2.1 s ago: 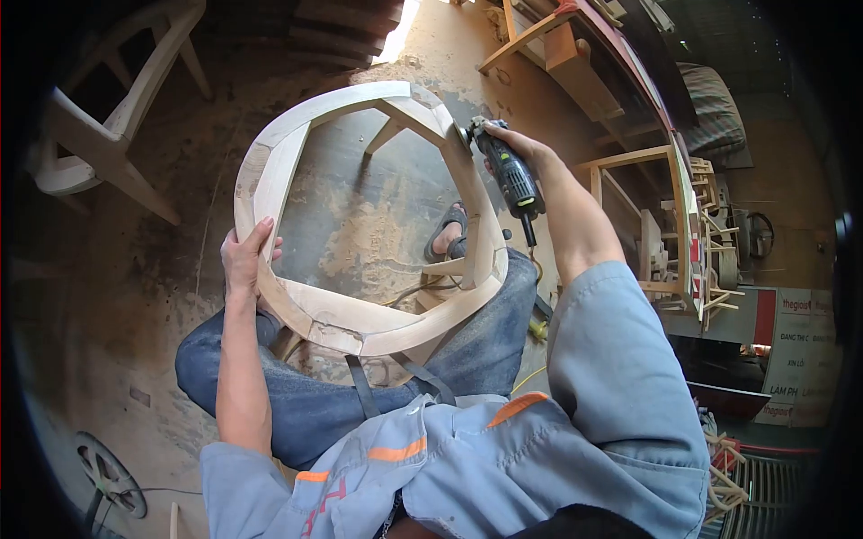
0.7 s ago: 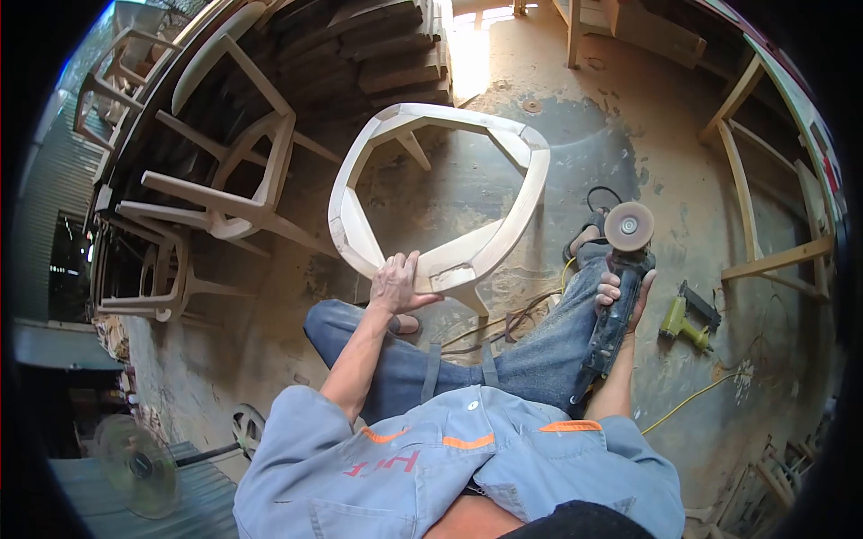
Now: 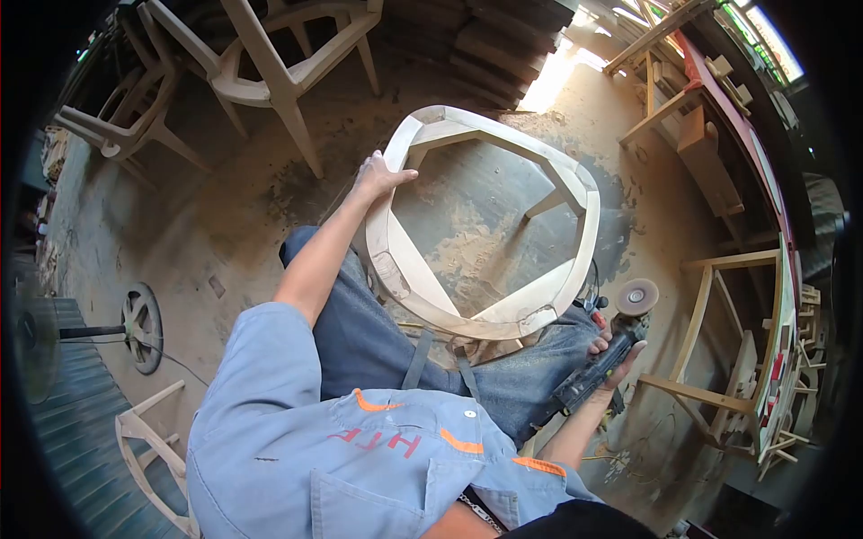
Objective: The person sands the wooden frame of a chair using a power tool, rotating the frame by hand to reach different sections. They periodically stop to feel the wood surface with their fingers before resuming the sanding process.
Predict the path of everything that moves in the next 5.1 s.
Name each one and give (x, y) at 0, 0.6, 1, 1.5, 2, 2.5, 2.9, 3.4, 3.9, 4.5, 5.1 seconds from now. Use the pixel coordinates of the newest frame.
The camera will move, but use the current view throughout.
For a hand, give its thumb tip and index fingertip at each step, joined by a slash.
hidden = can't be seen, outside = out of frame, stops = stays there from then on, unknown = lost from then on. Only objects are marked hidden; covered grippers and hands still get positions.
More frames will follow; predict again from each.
black angle grinder with sanding disc: (607, 356) (482, 79) (488, 92) (550, 125) (604, 159) (630, 188) (631, 225) (619, 267) (511, 124) (558, 130) (603, 266)
left hand: (409, 174)/(380, 158) (407, 176)/(393, 169) stops
right hand: (646, 342)/(614, 319) (433, 72)/(465, 75) (436, 82)/(469, 97) (500, 102)/(525, 126) (559, 130)/(580, 156) (597, 154)/(610, 181) (616, 176)/(615, 206) (622, 219)/(608, 244) (467, 104)/(490, 105) (511, 108)/(534, 130) (610, 217)/(601, 238)

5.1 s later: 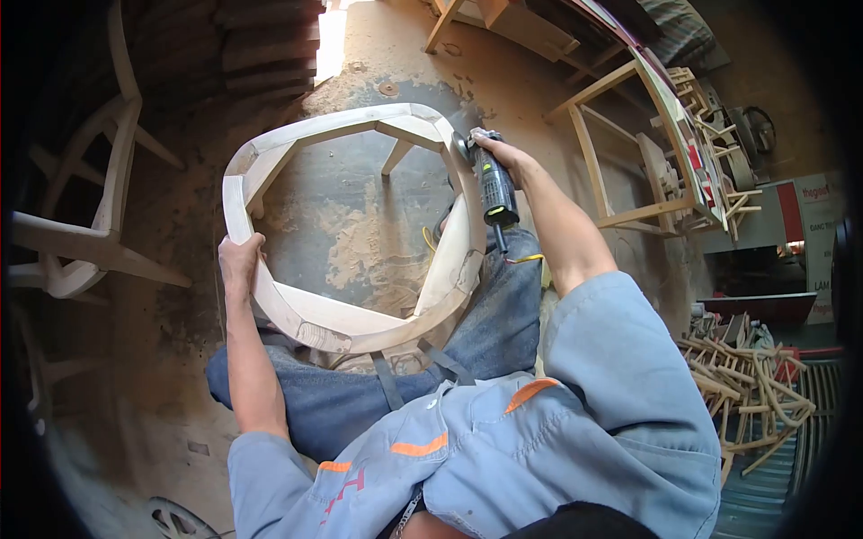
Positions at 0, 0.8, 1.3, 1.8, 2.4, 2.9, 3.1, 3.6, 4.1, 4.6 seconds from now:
light wooden chair frame: (353, 226) (440, 221) (440, 221) (368, 226) (317, 141) (317, 141) (317, 141) (317, 141) (317, 141) (320, 135)
black angle grinder with sanding disc: (492, 182) (552, 255) (550, 254) (543, 263) (536, 265) (532, 265) (541, 264) (547, 266) (515, 238) (451, 221)
left hand: (259, 235)/(252, 239) (535, 297)/(513, 289) (535, 295)/(521, 298) (431, 329)/(413, 300) (473, 263)/(439, 238) (635, 523)/(677, 469) (649, 507)/(689, 460) (528, 322)/(523, 287) (500, 293)/(494, 252) (351, 182)/(331, 195)
right hand: (472, 136)/(474, 158) (584, 248)/(554, 239) (585, 244)/(548, 231) (583, 244)/(546, 239) (573, 238)/(537, 235) (572, 238)/(537, 235) (579, 241)/(544, 237) (577, 241)/(547, 239) (547, 208)/(521, 207) (459, 191)/(446, 195)

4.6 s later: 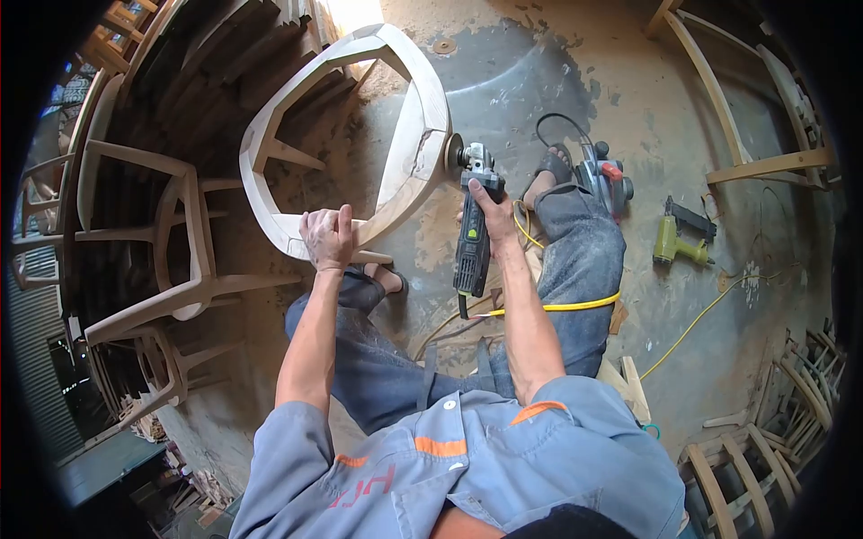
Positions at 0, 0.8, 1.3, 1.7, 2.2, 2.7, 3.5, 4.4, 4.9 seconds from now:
black angle grinder with sanding disc: (473, 220) (468, 219) (475, 213) (481, 211) (486, 203) (475, 216) (479, 215) (475, 223) (485, 199)
right hand: (471, 183)/(468, 185) (458, 191)/(461, 187) (466, 180)/(468, 182) (473, 172)/(473, 180) (475, 161)/(476, 175) (468, 177)/(470, 181) (471, 179)/(474, 183) (469, 188)/(471, 194) (476, 161)/(476, 170)

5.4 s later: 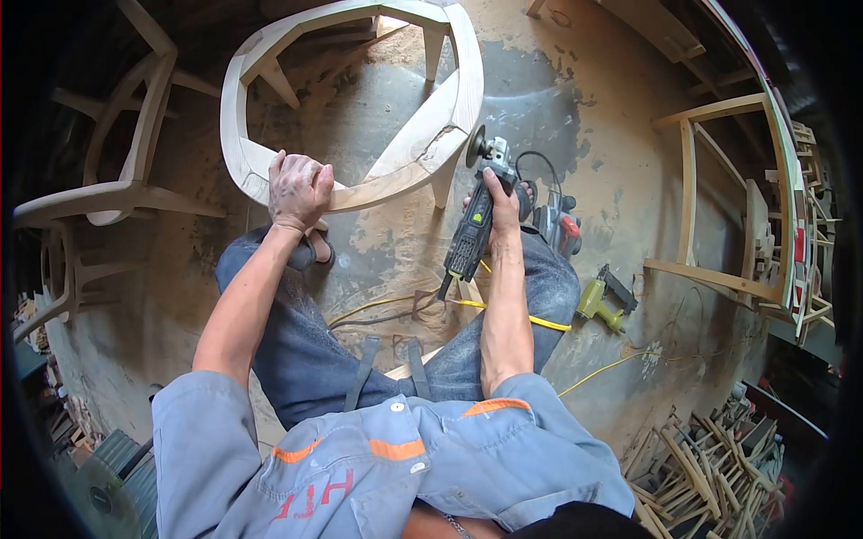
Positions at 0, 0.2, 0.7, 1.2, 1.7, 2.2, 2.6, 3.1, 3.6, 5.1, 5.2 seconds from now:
light wooden chair frame: (351, 105) (352, 103) (346, 107) (354, 110) (386, 111) (388, 110) (384, 111) (380, 112) (377, 111) stops
black angle grinder with sanding disc: (477, 212) (487, 210) (453, 248) (473, 268) (463, 262) (462, 258) (465, 259) (475, 250) (473, 250) (562, 145) (564, 127)
left hand: (330, 169)/(322, 173) (329, 169)/(321, 173) (330, 167)/(322, 172) (377, 222)/(369, 176) (373, 170)/(349, 175) (373, 171)/(347, 179) (371, 172)/(346, 180) (373, 174)/(345, 183) (370, 172)/(346, 181) (297, 158)/(240, 170) (294, 160)/(238, 172)
right hand: (489, 170)/(483, 177) (493, 170)/(498, 171) (440, 225)/(467, 216) (508, 237)/(498, 236) (489, 233)/(479, 231) (480, 227)/(473, 228) (485, 223)/(478, 226) (493, 216)/(485, 219) (498, 211)/(484, 219) (541, 149)/(565, 130) (543, 126)/(563, 114)

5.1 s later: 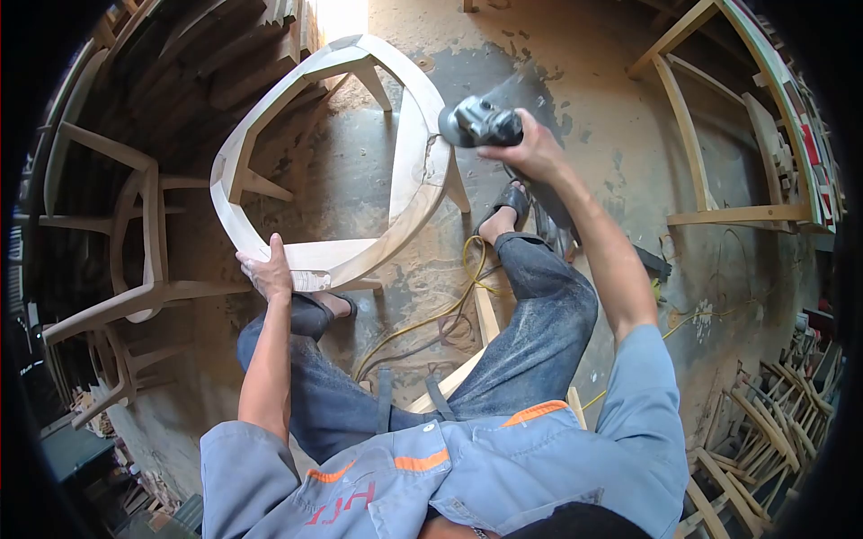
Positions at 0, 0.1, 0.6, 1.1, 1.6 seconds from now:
black angle grinder with sanding disc: (507, 137) (502, 118) (475, 239) (499, 208) (470, 260)
right hand: (483, 151)/(507, 120) (477, 127)/(500, 104) (469, 269)/(480, 210) (498, 170)/(495, 177) (475, 218)/(473, 223)

